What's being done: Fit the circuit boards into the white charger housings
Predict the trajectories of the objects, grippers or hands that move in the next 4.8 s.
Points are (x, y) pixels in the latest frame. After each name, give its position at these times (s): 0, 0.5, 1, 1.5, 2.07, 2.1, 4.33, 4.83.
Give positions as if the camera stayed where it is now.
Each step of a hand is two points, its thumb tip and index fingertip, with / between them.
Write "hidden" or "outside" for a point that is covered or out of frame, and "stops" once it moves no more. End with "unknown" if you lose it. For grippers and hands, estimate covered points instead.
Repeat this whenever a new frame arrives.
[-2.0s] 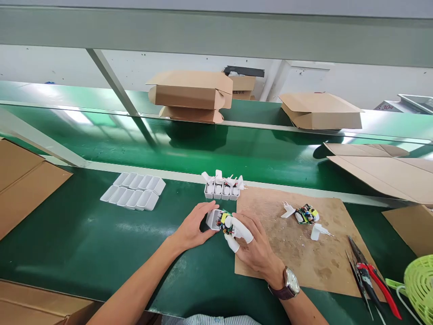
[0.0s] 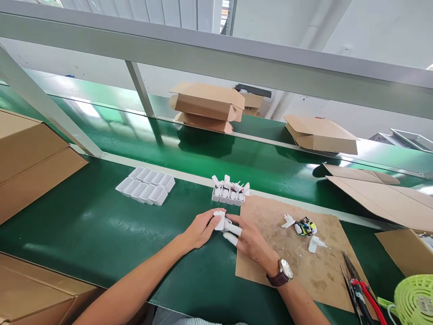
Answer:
white charger housing: (219, 222) (230, 217) (233, 219) (233, 220) (230, 218) (230, 219) (213, 192) (217, 190)
circuit board with white plug cap: (221, 221) (231, 215) (236, 217) (235, 219) (232, 216) (232, 217) (215, 187) (217, 186)
left hand: (218, 216)/(225, 211) (227, 250)/(222, 202) (226, 231)/(231, 213) (225, 229)/(227, 215) (227, 239)/(221, 203) (226, 237)/(221, 203) (210, 199)/(205, 180) (210, 194)/(201, 175)

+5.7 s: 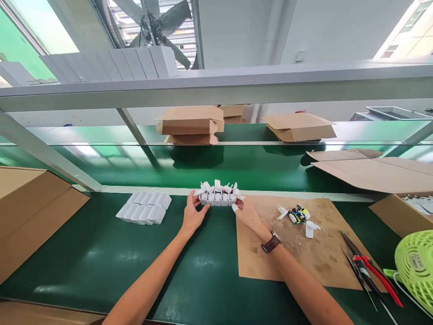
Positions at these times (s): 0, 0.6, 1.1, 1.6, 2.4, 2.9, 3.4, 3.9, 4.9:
white charger housing: (204, 199) (211, 174) (172, 173) stops
circuit board with white plug cap: (204, 194) (211, 169) (172, 169) stops
row of white chargers: (222, 196) (228, 173) (186, 171) stops
white charger housing: (158, 215) (158, 215) (177, 212) (195, 208) (220, 212) (217, 208) (211, 209) (211, 215) (213, 217)
circuit board with white plug cap: (302, 214) (302, 214) (302, 214) (302, 214) (302, 216) (250, 223) (242, 218) (241, 219) (217, 213)
left hand: (208, 203)/(194, 189) (221, 181)/(206, 168) (171, 202)/(164, 192) (194, 215)/(193, 220) (223, 215)/(224, 210) (215, 212)/(219, 210) (211, 215)/(212, 202) (215, 223)/(211, 201) (217, 223)/(211, 202)
right hand: (234, 204)/(227, 196) (236, 181)/(234, 175) (232, 193)/(231, 189) (231, 209)/(226, 204) (300, 220)/(300, 213) (254, 231)/(249, 210) (250, 224)/(241, 209) (249, 227)/(243, 207) (228, 219)/(216, 202)

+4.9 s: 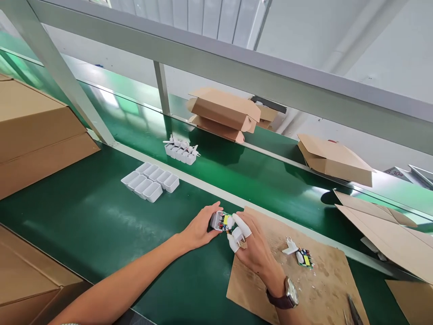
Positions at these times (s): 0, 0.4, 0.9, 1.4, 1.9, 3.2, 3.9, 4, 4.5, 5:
white charger housing: (216, 220) (218, 221) (219, 222) (219, 222) (223, 223) (224, 223) (224, 224) (225, 223) (223, 220) (232, 210)
circuit board with white plug cap: (227, 222) (225, 220) (226, 221) (226, 220) (227, 220) (227, 221) (227, 222) (231, 218) (230, 217) (234, 207)
left hand: (219, 229)/(222, 205) (216, 226)/(221, 204) (216, 228)/(223, 206) (219, 228)/(224, 206) (218, 232)/(223, 206) (216, 223)/(217, 220) (221, 230)/(217, 217) (225, 237)/(222, 212) (220, 228)/(223, 208) (232, 217)/(230, 193)
right hand: (236, 233)/(233, 214) (238, 237)/(231, 213) (239, 239)/(231, 213) (238, 234)/(233, 211) (235, 232)/(230, 215) (226, 230)/(222, 221) (227, 228)/(222, 219) (230, 222)/(223, 217) (232, 223)/(224, 218) (250, 219)/(245, 222)

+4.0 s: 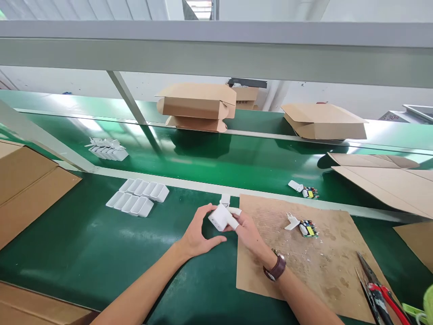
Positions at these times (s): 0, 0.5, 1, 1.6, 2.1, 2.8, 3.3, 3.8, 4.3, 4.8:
white charger housing: (219, 218) (216, 216) (227, 202) (232, 203) stops
circuit board with white plug cap: (223, 212) (221, 212) (227, 199) (232, 198) stops
white charger housing: (162, 192) (162, 192) (162, 192) (162, 188) (211, 206) (208, 222) (213, 224) stops
circuit board with white plug cap: (310, 192) (310, 192) (310, 192) (310, 192) (268, 188) (257, 237) (255, 238) (220, 225) stops
left hand: (222, 231)/(213, 208) (217, 224)/(213, 205) (228, 210)/(221, 186) (172, 197)/(173, 190) (204, 212)/(202, 216) (211, 231)/(211, 210) (213, 235)/(213, 211) (214, 233)/(211, 207) stops
right hand: (224, 216)/(217, 213) (224, 217)/(217, 213) (247, 207)/(243, 210) (249, 206)/(247, 210) (268, 188)/(270, 182) (268, 233)/(265, 217) (263, 246)/(254, 227) (227, 235)/(220, 214) stops

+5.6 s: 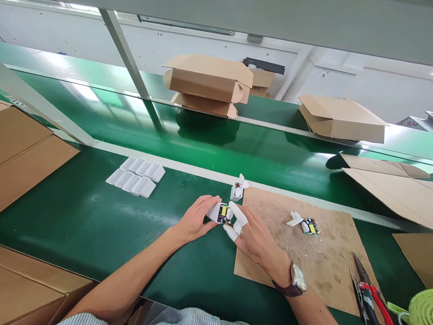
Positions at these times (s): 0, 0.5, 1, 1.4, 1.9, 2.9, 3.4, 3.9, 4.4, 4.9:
white charger housing: (215, 212) (221, 216) (220, 212) (222, 216) (220, 214) (223, 216) (222, 214) (224, 218) (219, 217) (223, 217)
left hand: (219, 219)/(220, 196) (218, 222)/(222, 197) (219, 221)/(214, 189) (220, 229)/(212, 191) (216, 215)/(215, 205) (222, 231)/(213, 194) (219, 221)/(211, 190) (228, 233)/(219, 201) (227, 237)/(215, 194) (225, 236)/(205, 186)
right hand: (235, 223)/(227, 200) (236, 219)/(231, 203) (227, 220)/(220, 210) (230, 222)/(221, 213) (226, 221)/(220, 209) (231, 224)/(219, 214) (227, 219)/(221, 209) (229, 213)/(219, 214) (226, 216)/(222, 209) (228, 224)/(219, 216)

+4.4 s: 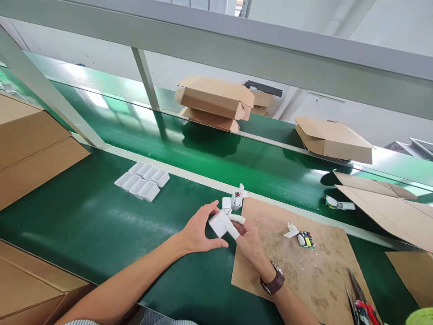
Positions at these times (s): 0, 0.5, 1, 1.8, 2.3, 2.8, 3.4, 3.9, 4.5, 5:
white charger housing: (220, 224) (223, 224) (221, 225) (214, 212) (228, 198) stops
circuit board with white plug cap: (223, 218) (223, 221) (221, 222) (220, 210) (230, 195) stops
white charger housing: (162, 178) (162, 178) (162, 178) (162, 178) (162, 178) (162, 178) (212, 217) (217, 228) (214, 223) (216, 222)
circuit board with white plug cap: (332, 202) (332, 202) (332, 202) (332, 202) (332, 202) (278, 236) (251, 253) (253, 262) (237, 227) (236, 226)
left hand: (226, 244)/(217, 200) (224, 242)/(208, 192) (225, 236)/(219, 207) (215, 218)/(210, 194) (227, 205)/(224, 181) (183, 197)/(185, 185) (207, 215)/(207, 219) (220, 242)/(215, 233) (216, 237)/(219, 206) (218, 240)/(220, 203)
right hand: (226, 223)/(222, 216) (228, 231)/(220, 222) (228, 221)/(221, 220) (231, 217)/(227, 213) (247, 208)/(248, 193) unknown

